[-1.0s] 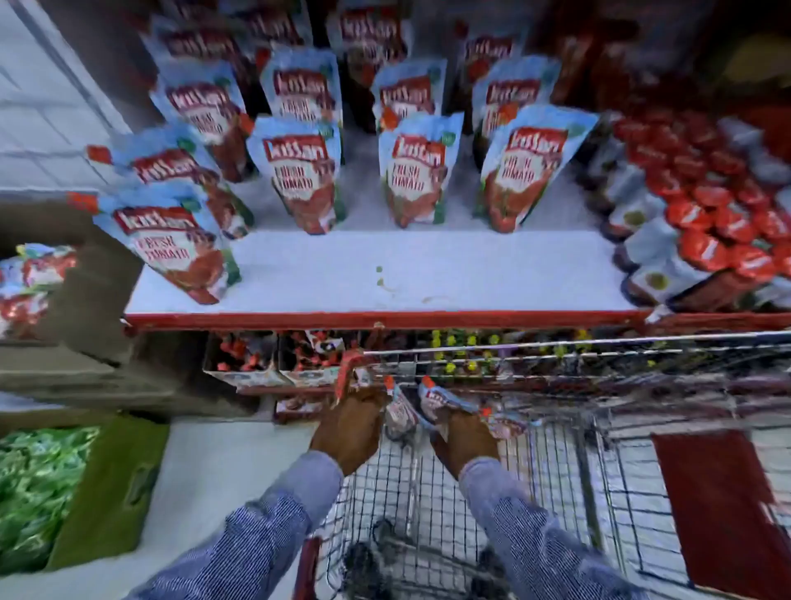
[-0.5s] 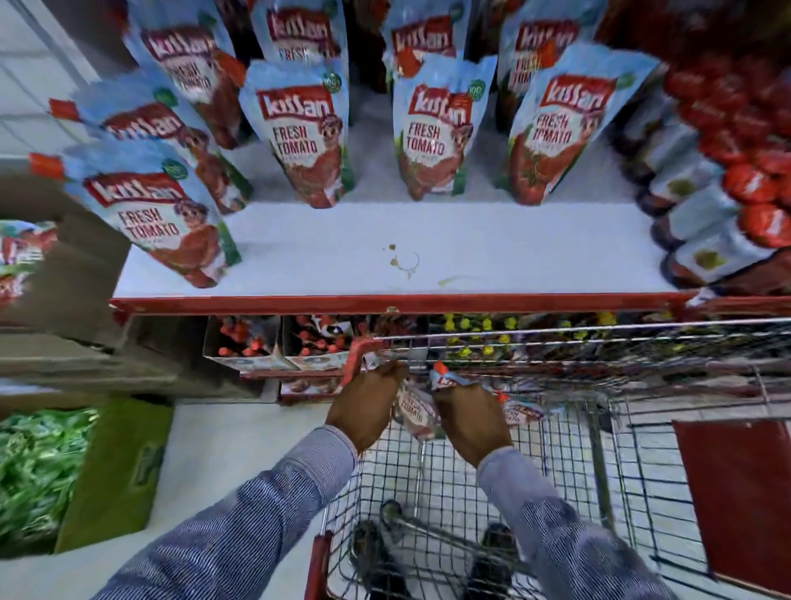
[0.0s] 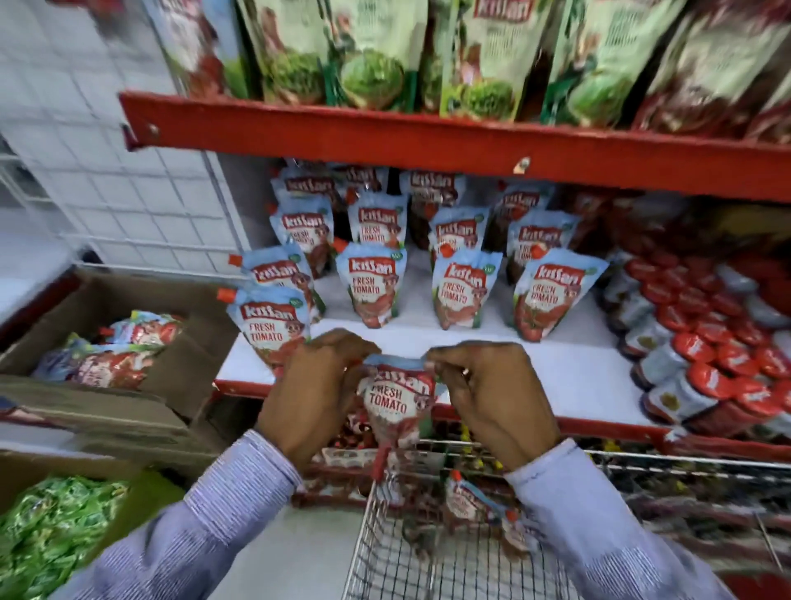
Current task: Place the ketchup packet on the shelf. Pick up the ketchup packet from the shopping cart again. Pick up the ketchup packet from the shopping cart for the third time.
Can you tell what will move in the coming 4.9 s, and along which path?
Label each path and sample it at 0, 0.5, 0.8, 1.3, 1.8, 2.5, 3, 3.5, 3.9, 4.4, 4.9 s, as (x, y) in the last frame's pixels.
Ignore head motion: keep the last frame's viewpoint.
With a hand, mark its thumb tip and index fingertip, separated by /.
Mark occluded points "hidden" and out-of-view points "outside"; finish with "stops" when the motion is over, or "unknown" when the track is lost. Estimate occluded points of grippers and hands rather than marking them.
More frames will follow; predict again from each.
Kissan ketchup pouch: (395, 400) (360, 341) (353, 340) stops
Kissan ketchup pouch: (467, 501) (467, 501) (467, 501) (481, 489) (476, 501) (481, 354) (466, 341) stops
Kissan ketchup pouch: (517, 533) (517, 533) (517, 533) (517, 533) (517, 533) (517, 533) (517, 533) (532, 526) (542, 525) (602, 376) (578, 351)
left hand: (364, 368)/(377, 356) (324, 314)/(337, 305) (339, 323)/(336, 297) (458, 481)/(474, 468) (456, 487)/(465, 480) (453, 327)/(462, 316) (472, 336)/(471, 308) (519, 512)/(526, 491) (522, 512)/(538, 505) (578, 345)/(587, 342) (559, 320)/(569, 308)
right hand: (443, 368)/(424, 357) (383, 302)/(374, 298) (403, 322)/(403, 299) (509, 485)/(513, 490) (497, 494)/(494, 493) (528, 316)/(520, 310) (547, 339)/(548, 321) (563, 526)/(557, 506) (580, 512)/(571, 519) (656, 347)/(657, 339) (616, 324)/(619, 309)

